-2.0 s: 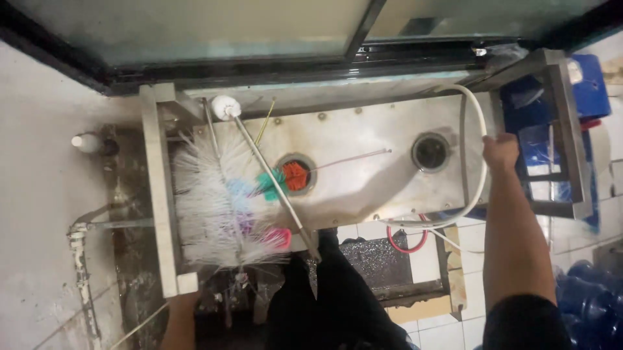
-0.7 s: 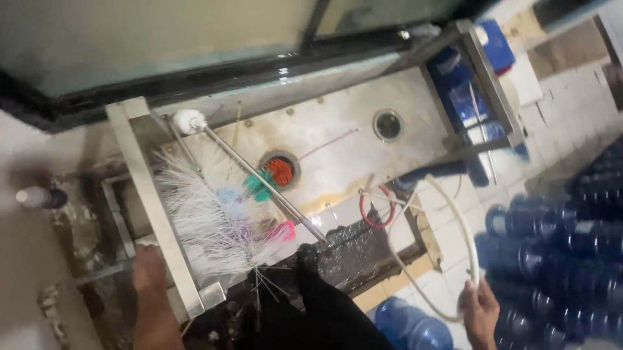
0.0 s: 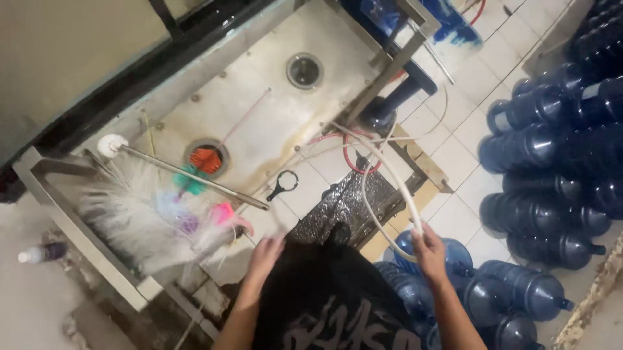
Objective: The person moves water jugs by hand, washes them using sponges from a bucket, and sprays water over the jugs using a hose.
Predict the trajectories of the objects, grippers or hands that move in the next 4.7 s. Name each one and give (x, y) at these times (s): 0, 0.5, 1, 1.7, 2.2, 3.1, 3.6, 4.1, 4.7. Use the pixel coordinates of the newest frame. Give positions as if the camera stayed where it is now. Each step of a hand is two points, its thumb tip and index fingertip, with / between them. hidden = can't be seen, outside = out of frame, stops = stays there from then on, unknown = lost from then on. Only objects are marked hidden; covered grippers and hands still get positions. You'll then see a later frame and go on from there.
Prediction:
white water hose: (401, 187) (396, 215) (433, 212) (438, 250) (454, 266) (452, 237) (436, 249) (460, 259) (470, 260)
left hand: (281, 234)/(283, 238) (413, 172)/(409, 174) (458, 207)/(449, 207) (477, 253)/(473, 244) (502, 285)/(491, 277) (480, 158)/(479, 155) (466, 153)/(461, 151) (505, 201)/(496, 199) (540, 217)/(534, 217)
right hand: (414, 233)/(411, 220) (421, 220)/(415, 214) (475, 211)/(465, 210) (516, 261)/(521, 263) (489, 286)/(491, 278) (482, 319)/(478, 316) (499, 334)/(497, 328) (528, 332)/(527, 328) (564, 337)/(562, 333)

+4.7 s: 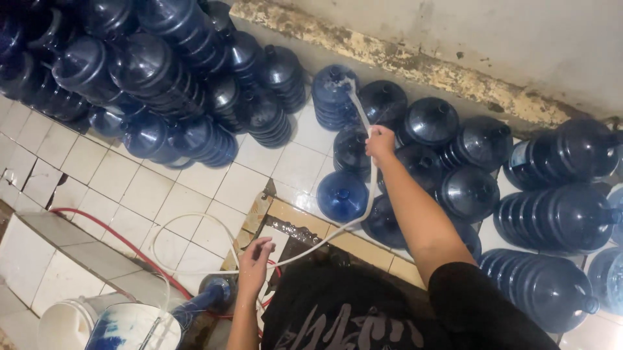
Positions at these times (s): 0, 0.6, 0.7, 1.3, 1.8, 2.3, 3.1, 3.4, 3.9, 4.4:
white water hose: (336, 233) (322, 230) (322, 233) (318, 230) (329, 225) (333, 224) (332, 230) (333, 234) (324, 237) (336, 244)
left hand: (269, 244)/(271, 240) (234, 238)/(238, 234) (233, 239)/(237, 234) (230, 239)/(233, 235) (232, 237)/(236, 232) (238, 232)/(242, 228) (238, 227)/(242, 223) (239, 227)/(243, 223) (241, 233)/(244, 228) (252, 239)/(256, 235)
right hand: (372, 128)/(368, 127) (368, 118)/(363, 117) (369, 117)/(365, 115) (368, 113)/(362, 113) (406, 125)/(401, 124) (412, 133)/(405, 128) (387, 167)/(381, 166) (384, 172)/(378, 172) (363, 215)/(362, 215) (386, 248)/(385, 249)

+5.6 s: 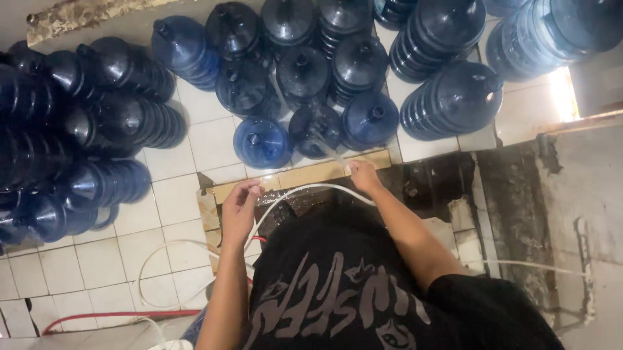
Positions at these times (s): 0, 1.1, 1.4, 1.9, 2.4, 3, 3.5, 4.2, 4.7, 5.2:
white water hose: (311, 186) (346, 189) (340, 193) (334, 194) (318, 195) (347, 171) (369, 157) (379, 146) stops
left hand: (256, 191)/(258, 185) (301, 179)/(301, 174) (284, 182)/(285, 176) (260, 190)/(263, 185) (266, 193)/(268, 188) (348, 179)/(345, 179) (367, 165)/(370, 163) (376, 158)/(378, 146) (373, 157)/(374, 142) (375, 159)/(378, 146)
right hand: (352, 167)/(350, 166) (414, 169)/(408, 168) (415, 182)/(409, 179) (398, 164)/(395, 160) (377, 153)/(372, 152) (366, 116)/(363, 113) (385, 98)/(382, 97) (391, 79)/(385, 78) (399, 83)/(395, 78) (392, 79)/(386, 77)

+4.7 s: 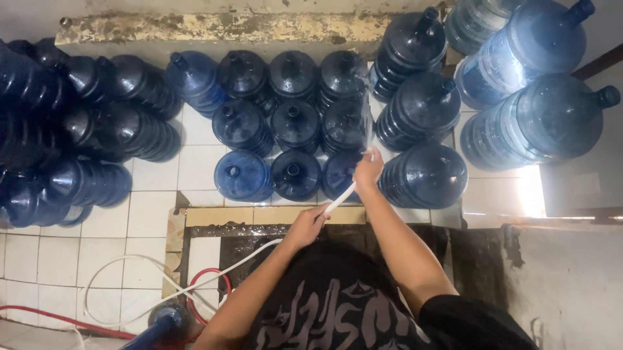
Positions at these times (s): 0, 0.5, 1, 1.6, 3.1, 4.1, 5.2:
white water hose: (336, 203) (339, 204) (346, 199) (344, 194) (341, 202) (340, 229) (337, 212)
left hand: (327, 215)/(332, 200) (329, 217)/(335, 205) (343, 226)/(341, 196) (297, 204)/(298, 192) (289, 198)/(295, 191) (293, 193)/(300, 187) (283, 195)/(270, 201)
right hand: (368, 151)/(366, 146) (361, 147)/(357, 144) (392, 135)/(391, 132) (423, 106)/(422, 106) (436, 112)/(435, 112) (420, 162)/(421, 162) (432, 199)/(430, 199)

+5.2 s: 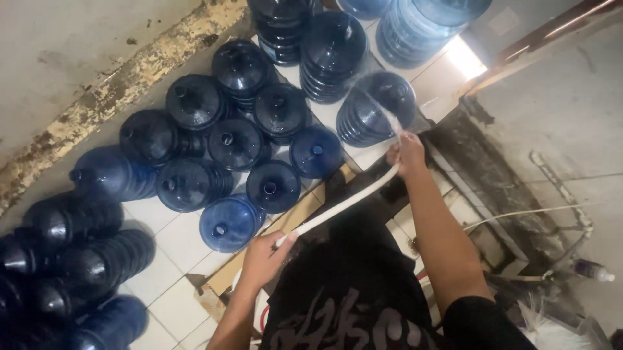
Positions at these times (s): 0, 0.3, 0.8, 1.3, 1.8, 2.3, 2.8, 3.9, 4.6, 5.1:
white water hose: (341, 207) (355, 166) (362, 112) (342, 94) (337, 62) (361, 50) (368, 42) (368, 51) (367, 55) (366, 57)
left hand: (293, 239)/(285, 249) (321, 183)/(310, 195) (320, 148)/(316, 170) (310, 137)/(309, 164) (303, 112)/(304, 134) (316, 102)/(311, 126) (314, 111)/(312, 133) (319, 121)/(318, 145) (314, 124)/(314, 147) (310, 120)/(309, 145)
right hand: (401, 132)/(400, 132) (386, 99)/(382, 99) (367, 15)/(356, 11) outside outside outside outside outside outside outside

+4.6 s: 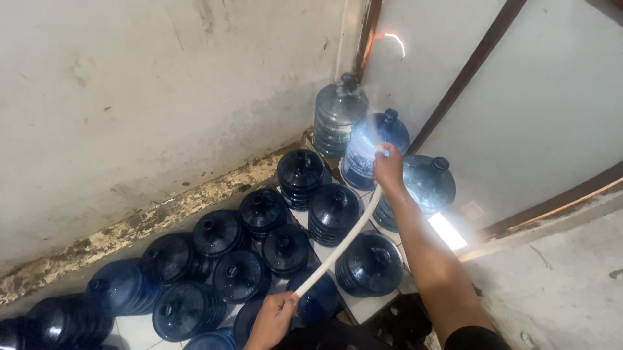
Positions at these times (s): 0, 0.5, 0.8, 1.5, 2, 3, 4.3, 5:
white water hose: (341, 249) (340, 250) (341, 247) (344, 251) (339, 259) (358, 271) (349, 277) (368, 283)
left hand: (295, 295)/(292, 314) (291, 293)/(287, 313) (293, 293)/(288, 314) (291, 293)/(285, 314) (287, 293)/(281, 313) (302, 301)/(293, 319) (297, 304)/(287, 324) (316, 303)/(304, 320)
right hand: (382, 153)/(383, 144) (383, 157)/(386, 149) (383, 159)/(385, 151) (383, 169)/(383, 161) (382, 184)/(380, 177) (403, 196)/(404, 188) (393, 215)/(392, 212) (426, 231)/(428, 228)

